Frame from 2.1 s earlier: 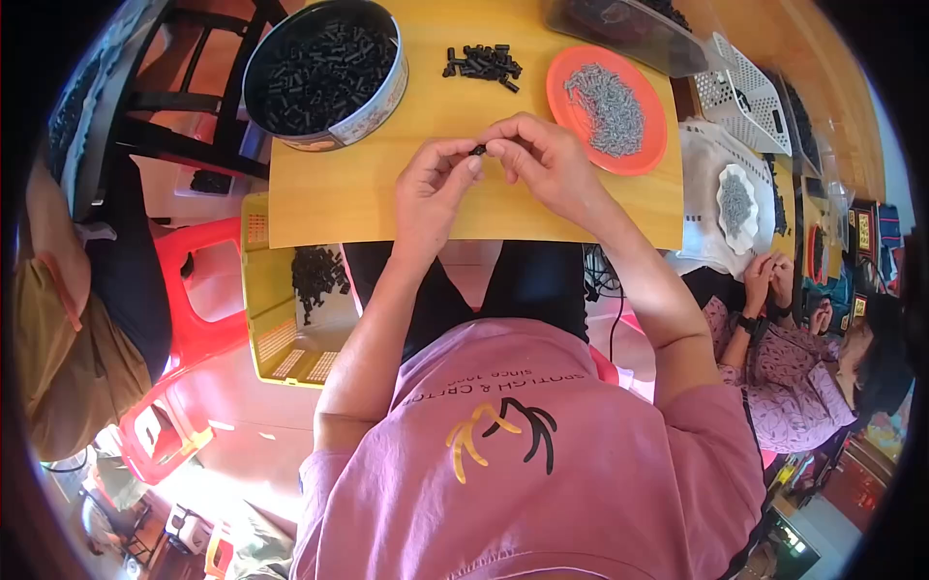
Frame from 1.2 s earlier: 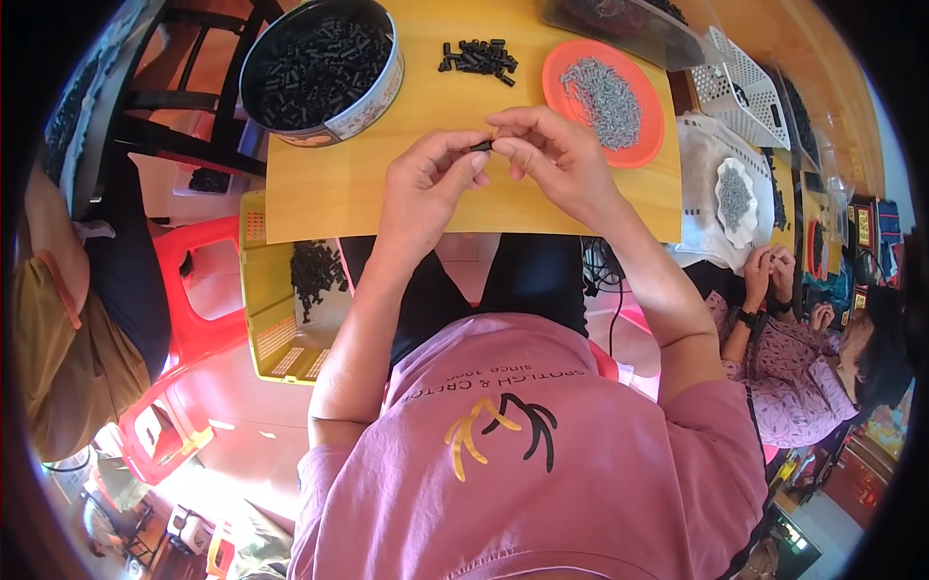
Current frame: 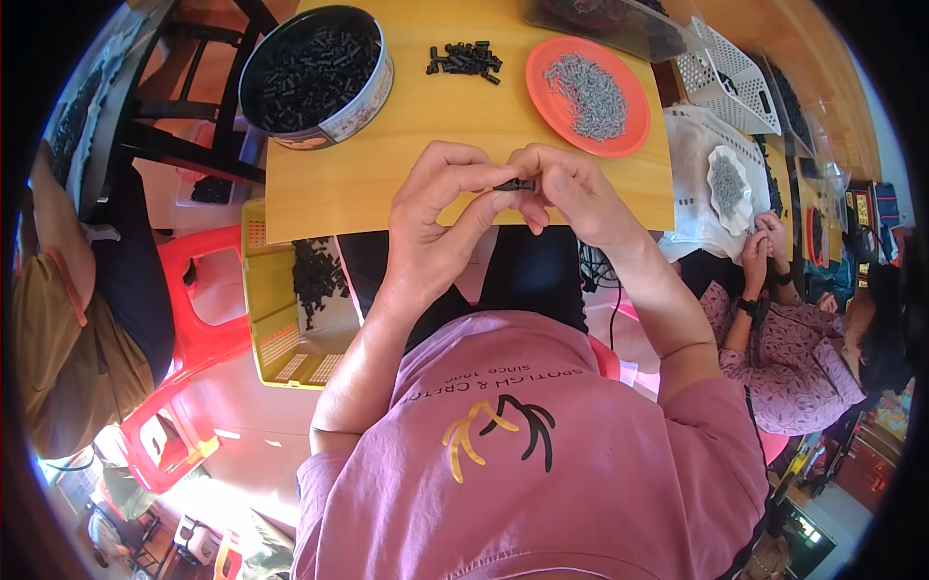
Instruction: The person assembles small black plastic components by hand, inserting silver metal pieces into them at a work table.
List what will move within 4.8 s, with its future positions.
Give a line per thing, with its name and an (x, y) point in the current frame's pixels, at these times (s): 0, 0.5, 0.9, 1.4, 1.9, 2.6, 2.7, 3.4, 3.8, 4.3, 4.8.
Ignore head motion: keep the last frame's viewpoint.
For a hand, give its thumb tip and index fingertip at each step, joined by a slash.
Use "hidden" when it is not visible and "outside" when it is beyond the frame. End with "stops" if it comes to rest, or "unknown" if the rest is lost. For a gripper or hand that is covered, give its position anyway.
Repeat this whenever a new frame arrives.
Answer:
small black plastic tube part: (512, 186) (521, 204) (509, 196) (495, 187) (503, 197) (506, 190) (508, 190) (524, 185) (539, 191) (533, 183) (539, 195)
left hand: (501, 197)/(509, 172) (516, 215)/(531, 186) (501, 219)/(516, 196) (483, 202)/(490, 176) (495, 207)/(499, 188) (499, 204)/(502, 181) (498, 205)/(501, 180) (512, 204)/(514, 175) (531, 211)/(532, 175) (518, 199)/(524, 172) (527, 207)/(539, 182)
right hand: (538, 167)/(510, 193) (550, 196)/(529, 204) (514, 206)/(512, 209) (520, 157)/(479, 194) (540, 164)/(481, 187) (542, 149)/(484, 185) (542, 149)/(486, 187) (517, 201)/(536, 177) (534, 208)/(548, 182) (549, 195)/(540, 178) (561, 173)/(508, 188)

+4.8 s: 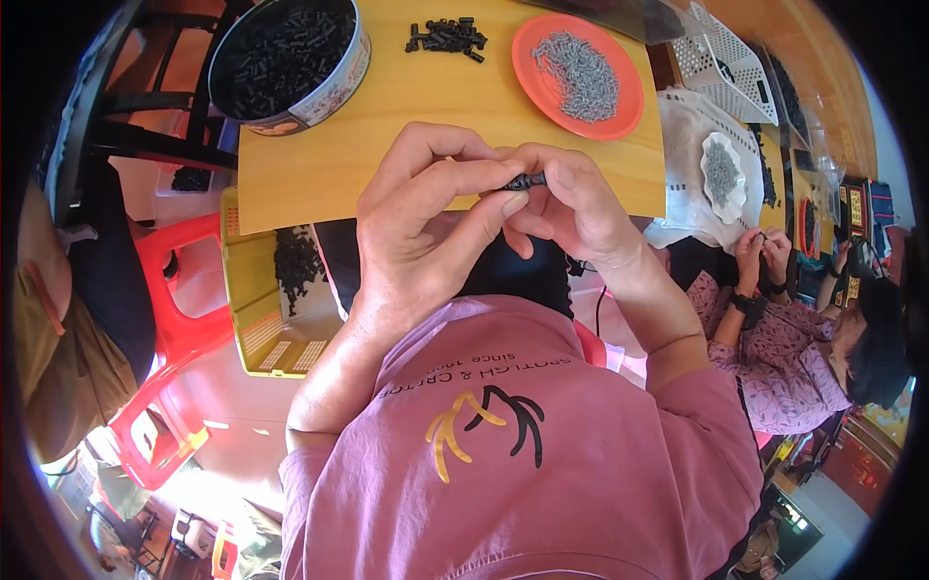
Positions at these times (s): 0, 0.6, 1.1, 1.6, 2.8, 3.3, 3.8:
small black plastic tube part: (521, 183) (519, 208) hidden hidden hidden hidden hidden
small black plastic tube part: hidden hidden (480, 53) (478, 63) (484, 133) (485, 132) (481, 126)
left hand: (507, 196)/(521, 170) (506, 218)/(521, 192) (295, 264)/(275, 249) (299, 266)/(292, 251) (481, 144)/(484, 132) (480, 141)/(483, 128) (477, 134)/(480, 123)
right hand: (546, 159)/(488, 174) (532, 188)/(509, 208) (493, 66)/(500, 54) (484, 66)/(493, 60) (556, 87)/(556, 78) (545, 74)/(541, 66) (550, 81)/(542, 69)

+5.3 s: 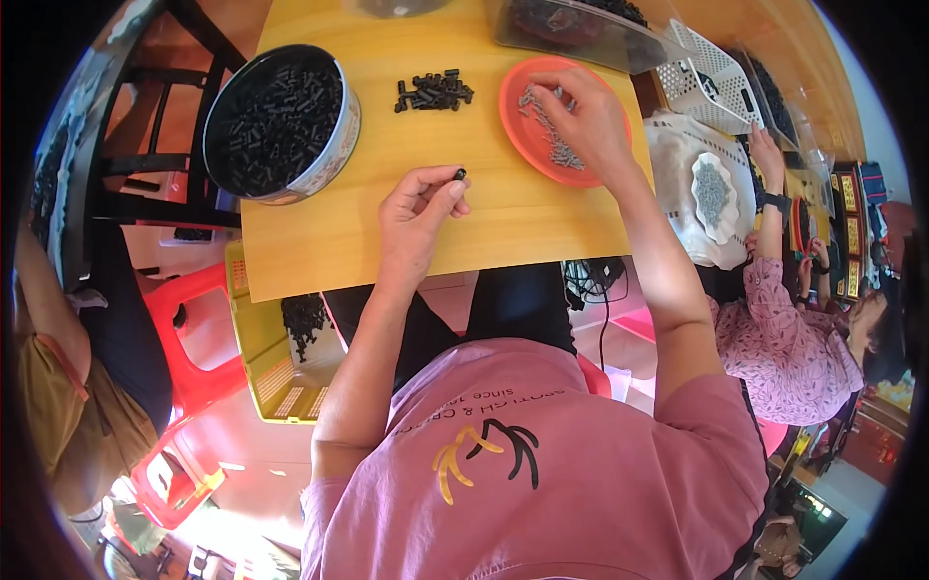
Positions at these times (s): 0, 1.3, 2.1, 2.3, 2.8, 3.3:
right hand: (534, 94)/(534, 81) (454, 112)/(454, 110) (482, 169)/(473, 163) (482, 172)/(476, 162) (480, 172)/(479, 174) (471, 171)/(469, 172)

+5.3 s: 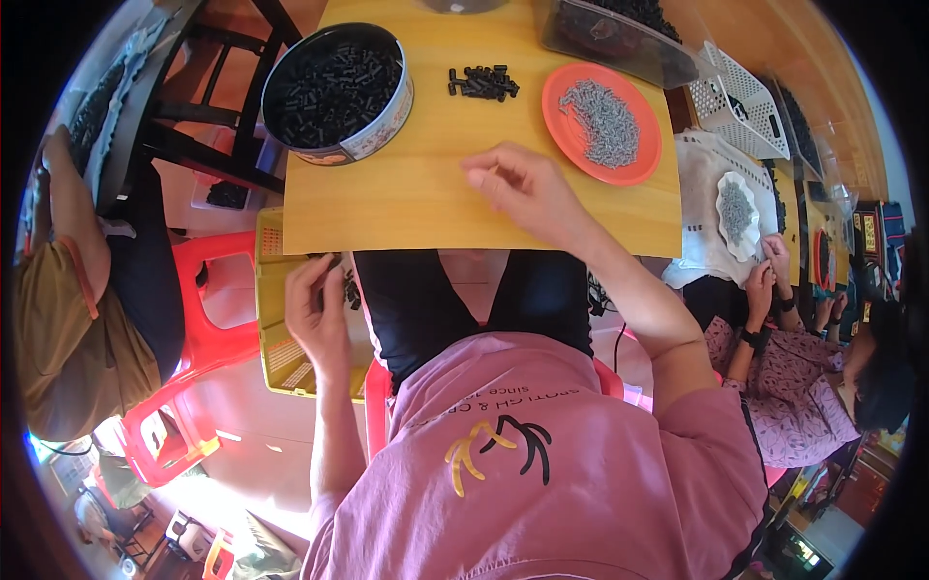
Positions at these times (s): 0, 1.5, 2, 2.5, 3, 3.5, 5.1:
small black plastic tube part: hidden (506, 156) (517, 176) (509, 167) (505, 159) (499, 157) (498, 155)
left hand: (337, 273)/(327, 257) (500, 171)/(501, 150) (512, 185)/(517, 170) (503, 175)/(508, 162) (500, 168)/(502, 154) (494, 164)/(495, 152) (494, 164)/(495, 150)
right hand: (475, 177)/(463, 176) (528, 150)/(513, 160) (552, 172)/(550, 167) (581, 136)/(581, 131) (543, 137)/(535, 123) (509, 165)/(507, 146) (496, 78)/(494, 70)

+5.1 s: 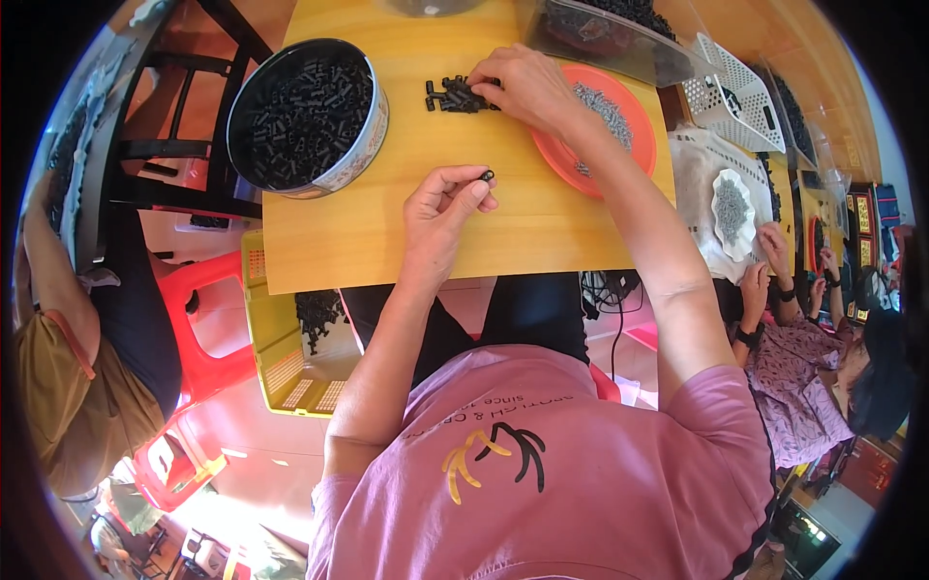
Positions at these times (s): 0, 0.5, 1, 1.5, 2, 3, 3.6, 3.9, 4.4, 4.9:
thin black plastic piece: hidden hidden (452, 119) (443, 34) hidden hidden hidden hidden hidden hidden
small black plastic insert: hidden hidden hidden hidden hidden hidden (481, 125) (503, 163) hidden hidden
right hand: (481, 87)/(478, 77) (482, 96)/(481, 87) (471, 119)/(467, 111) (458, 31)/(461, 26) outside (490, 126)/(488, 117) (492, 130)/(485, 121) (513, 158)/(502, 153) (503, 173)/(497, 166) (498, 166)/(492, 164)

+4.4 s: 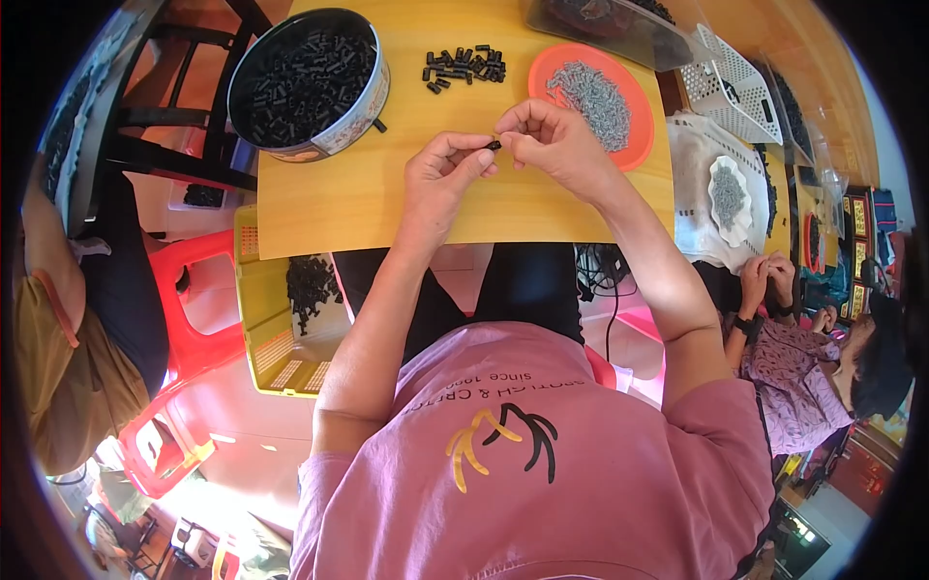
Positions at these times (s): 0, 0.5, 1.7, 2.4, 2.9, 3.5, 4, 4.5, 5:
small black plastic tube part: (493, 145) (486, 143) (512, 199) (342, 251) hidden hidden hidden hidden hidden
small black plastic tube part: (380, 126) (380, 126) (380, 126) (380, 126) (389, 133) (457, 171) (503, 170) (500, 166) (502, 161)
left hand: (488, 154)/(488, 142) (481, 153)/(481, 141) (504, 214)/(511, 184) (347, 264)/(337, 247) (312, 295)/(301, 277) (454, 193)/(448, 169) (493, 180)/(496, 166) (493, 174)/(494, 163) (495, 170)/(496, 159)
right hand: (503, 140)/(497, 133) (499, 133)/(492, 132) (537, 175)/(500, 202) (404, 176)/(407, 190) (397, 141)/(403, 132) (476, 182)/(464, 166) (543, 164)/(540, 153) (568, 107)/(567, 100) (567, 115)/(562, 108)

